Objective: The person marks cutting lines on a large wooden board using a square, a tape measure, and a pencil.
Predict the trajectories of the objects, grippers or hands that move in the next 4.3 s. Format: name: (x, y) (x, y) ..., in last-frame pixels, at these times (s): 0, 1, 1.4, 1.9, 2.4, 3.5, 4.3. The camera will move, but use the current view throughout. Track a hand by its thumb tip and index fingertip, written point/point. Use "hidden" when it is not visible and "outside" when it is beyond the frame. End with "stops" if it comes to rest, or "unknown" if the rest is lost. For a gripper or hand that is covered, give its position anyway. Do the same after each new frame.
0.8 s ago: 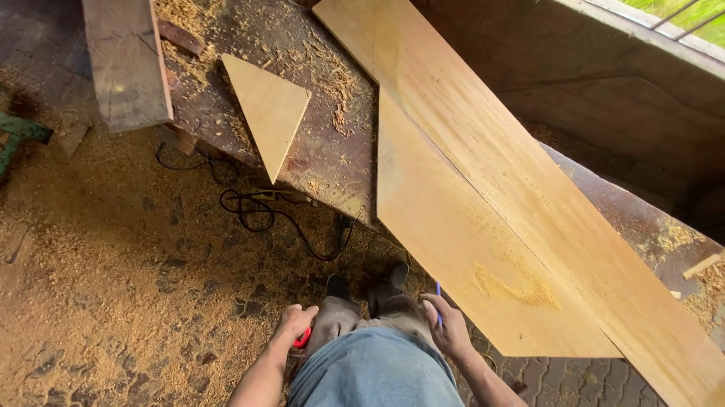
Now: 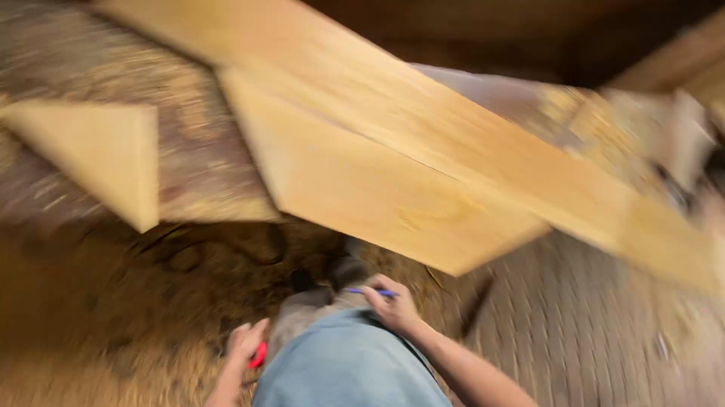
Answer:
red tape measure: (258, 355) (299, 342) (274, 306) (239, 256) (198, 198) (197, 212) (210, 209)
blue pencil: (374, 293) (392, 231) (355, 187) (342, 244) (333, 253) hidden (427, 267)
left hand: (273, 323)/(258, 327) (287, 311)/(281, 325) (267, 308)/(263, 319) (241, 278)/(237, 290) (189, 169)/(205, 182) (196, 179)/(212, 193) (204, 175)/(219, 188)
right hand: (370, 290)/(372, 293) (370, 223)/(370, 223) (355, 191)/(354, 190) (326, 240)/(326, 237) (311, 246)/(313, 247) (422, 245)/(419, 247) (413, 240)/(410, 238)

